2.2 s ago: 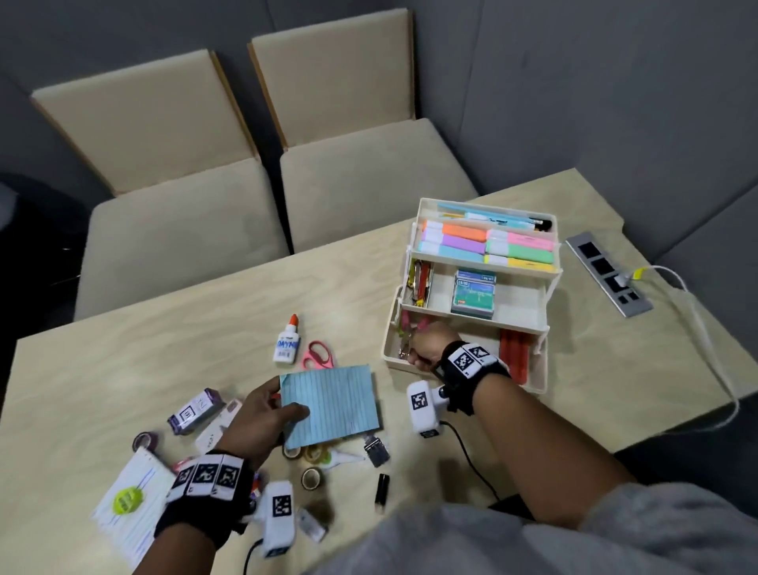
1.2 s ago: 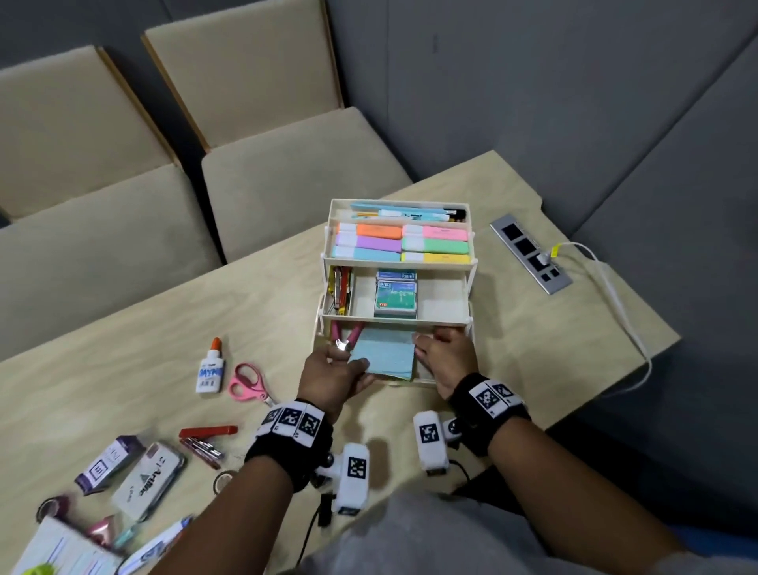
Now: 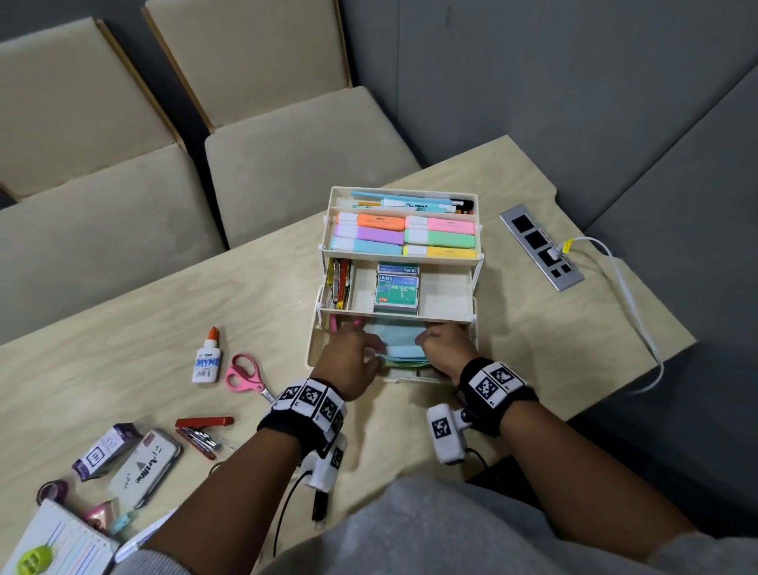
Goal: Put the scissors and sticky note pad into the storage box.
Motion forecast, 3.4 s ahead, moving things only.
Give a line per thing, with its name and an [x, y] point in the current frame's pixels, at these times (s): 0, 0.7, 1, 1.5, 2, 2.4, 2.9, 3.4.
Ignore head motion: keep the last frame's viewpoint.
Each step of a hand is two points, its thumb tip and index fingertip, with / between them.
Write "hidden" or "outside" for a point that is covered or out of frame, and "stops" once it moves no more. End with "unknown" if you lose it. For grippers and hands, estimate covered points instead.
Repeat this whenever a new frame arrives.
light blue sticky note pad: [397, 341] [397, 345] [397, 344] [399, 341] [399, 340] [399, 340] [373, 347] [372, 359]
white striped notebook: [59, 545] [59, 545] [59, 545] [59, 545] [59, 545] [59, 545] [59, 545] [84, 540]
left hand: [381, 358]/[386, 351] [387, 383]/[394, 365] [392, 384]/[399, 364] [399, 385]/[411, 353] [409, 407]/[402, 371] [407, 394]/[402, 358] [349, 371]/[355, 359] [68, 545]/[57, 528]
right hand: [425, 344]/[417, 350] [423, 342]/[421, 337] [424, 333]/[430, 331] [443, 339]/[438, 335] [425, 351]/[431, 343] [437, 353]/[436, 339] [403, 348]/[411, 343] [239, 455]/[249, 451]

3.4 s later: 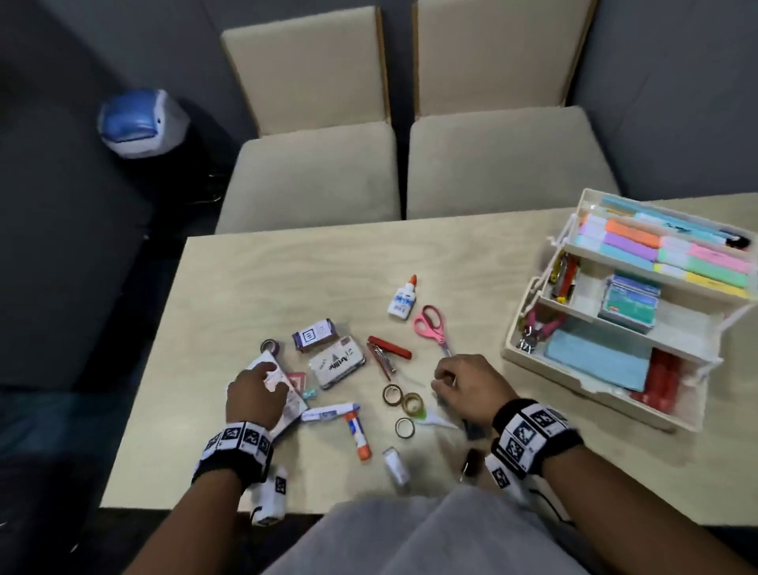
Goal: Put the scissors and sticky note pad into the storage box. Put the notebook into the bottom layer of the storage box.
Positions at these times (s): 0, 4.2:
white striped notebook: [280, 392] [597, 357]

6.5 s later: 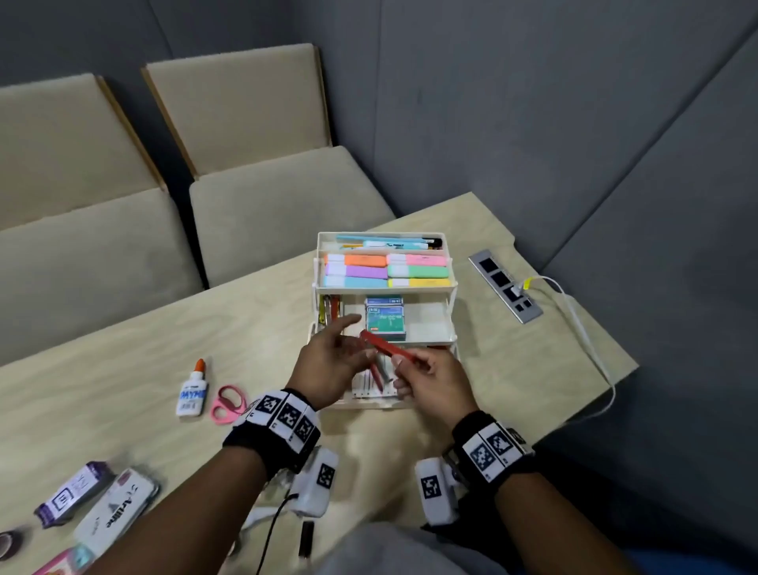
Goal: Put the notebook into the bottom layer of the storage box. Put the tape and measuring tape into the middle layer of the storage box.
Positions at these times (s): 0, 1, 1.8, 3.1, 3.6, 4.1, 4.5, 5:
red stapler: [384, 352] [418, 346] [415, 359] [440, 351] [428, 357] stops
brown tape roll: [204, 511] [204, 511] [204, 511] [204, 511] [204, 511] [204, 511] [200, 515] [149, 517]
left hand: [373, 352]/[364, 317] [335, 379]/[348, 369] [348, 415]/[352, 394] [335, 412]/[348, 394] [166, 532]/[166, 513] [170, 554]/[188, 519] [176, 545]/[180, 541] [144, 539]/[146, 538]
right hand: [397, 357]/[392, 354] [433, 352]/[427, 355] [434, 362]/[430, 363] [393, 382]/[415, 372] [296, 426]/[309, 415] [256, 488]/[258, 486] [212, 522]/[230, 517] [219, 518]/[230, 511]

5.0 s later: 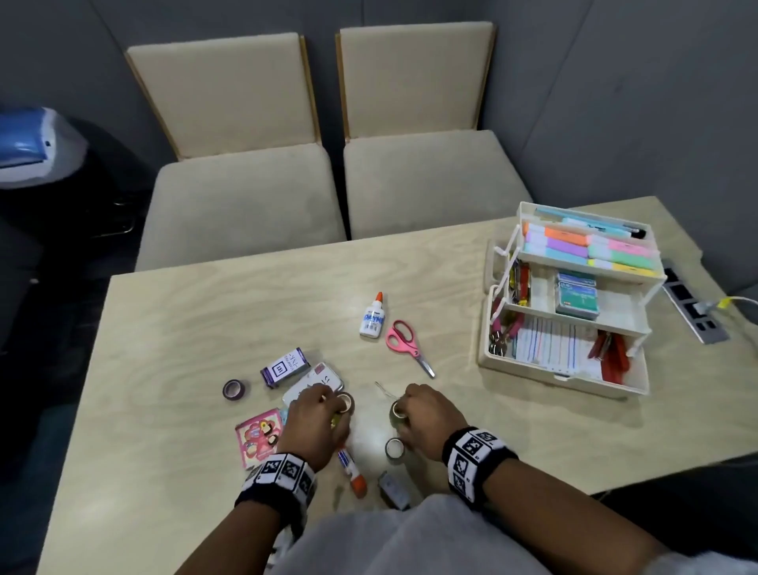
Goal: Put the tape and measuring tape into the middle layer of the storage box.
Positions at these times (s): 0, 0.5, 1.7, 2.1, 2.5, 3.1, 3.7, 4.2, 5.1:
brown tape roll: [343, 403] [379, 368] hidden hidden hidden [603, 283] stops
gold tape roll: [398, 411] [392, 415] hidden hidden hidden hidden [622, 287] stops
dark green tape roll: [394, 448] hidden [623, 301] [621, 315] [616, 300] [621, 301] stops
green patterned tape roll: [402, 411] [402, 411] [402, 411] [402, 411] [402, 411] [402, 411] [402, 411] [383, 412] [443, 402]
left hand: [348, 417]/[344, 417] [388, 374]/[385, 379] [611, 301]/[606, 303] [615, 303]/[609, 300] [609, 309]/[611, 307] [483, 339]/[483, 331] [332, 484]/[334, 466] [346, 457]/[346, 443] [238, 401]/[242, 391]
right hand: [402, 423]/[408, 420] [407, 422]/[408, 413] [629, 312]/[628, 309] [620, 314]/[624, 328] [626, 319]/[617, 305] [626, 309]/[624, 308] [414, 440]/[406, 423] [391, 420]/[392, 417] [440, 416]/[436, 398]

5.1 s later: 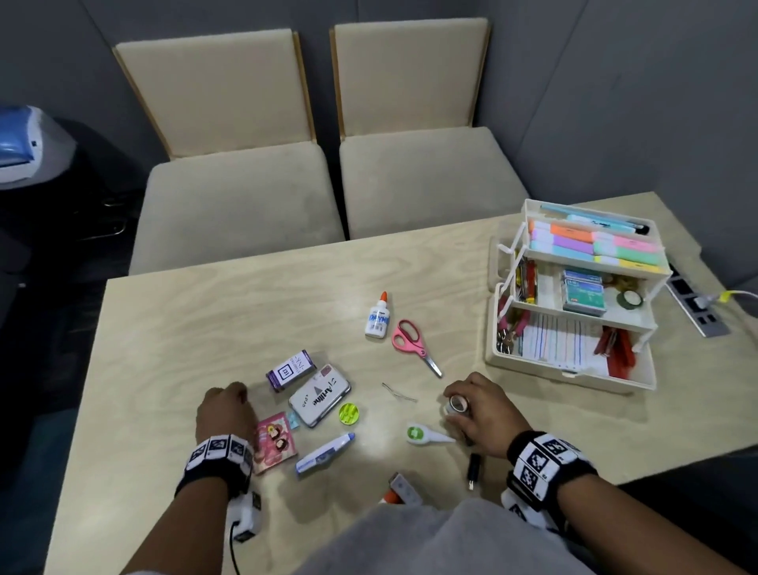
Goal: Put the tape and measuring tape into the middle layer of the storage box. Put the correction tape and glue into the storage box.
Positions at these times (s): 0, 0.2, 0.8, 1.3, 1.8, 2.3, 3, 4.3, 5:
lime green round measuring tape: [348, 413] [348, 413] [364, 401] [583, 313] hidden hidden [614, 291] stops
green patterned tape roll: [457, 404] [472, 399] [542, 359] [634, 307] [650, 309] [642, 316] [634, 316] stops
left hand: [243, 406]/[247, 396] [291, 392]/[294, 383] [369, 420]/[367, 411] [594, 314]/[586, 310] [639, 297]/[639, 296] [649, 293]/[640, 293] [633, 311]/[622, 310] [411, 398]/[418, 396] [385, 517]/[381, 496]
right hand: [450, 417]/[445, 399] [463, 409]/[459, 394] [530, 369]/[534, 345] [630, 312]/[633, 312] [649, 315]/[649, 316] [637, 322]/[644, 321] [634, 326]/[632, 321] [569, 362]/[566, 365] [457, 439]/[465, 426]

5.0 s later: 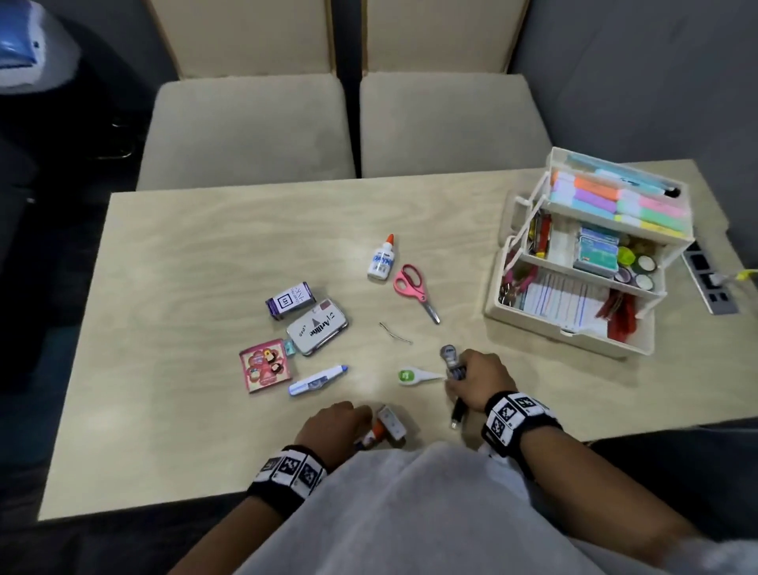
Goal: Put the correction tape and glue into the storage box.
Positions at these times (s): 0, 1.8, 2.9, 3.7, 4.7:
grey metal date stamp: [454, 365] hidden [563, 234] stops
small black stick-shaped case: [458, 411] [458, 411] [522, 286] [570, 242] hidden
orange and white glue stick: [373, 433] hidden [369, 398] [381, 388] [345, 389]

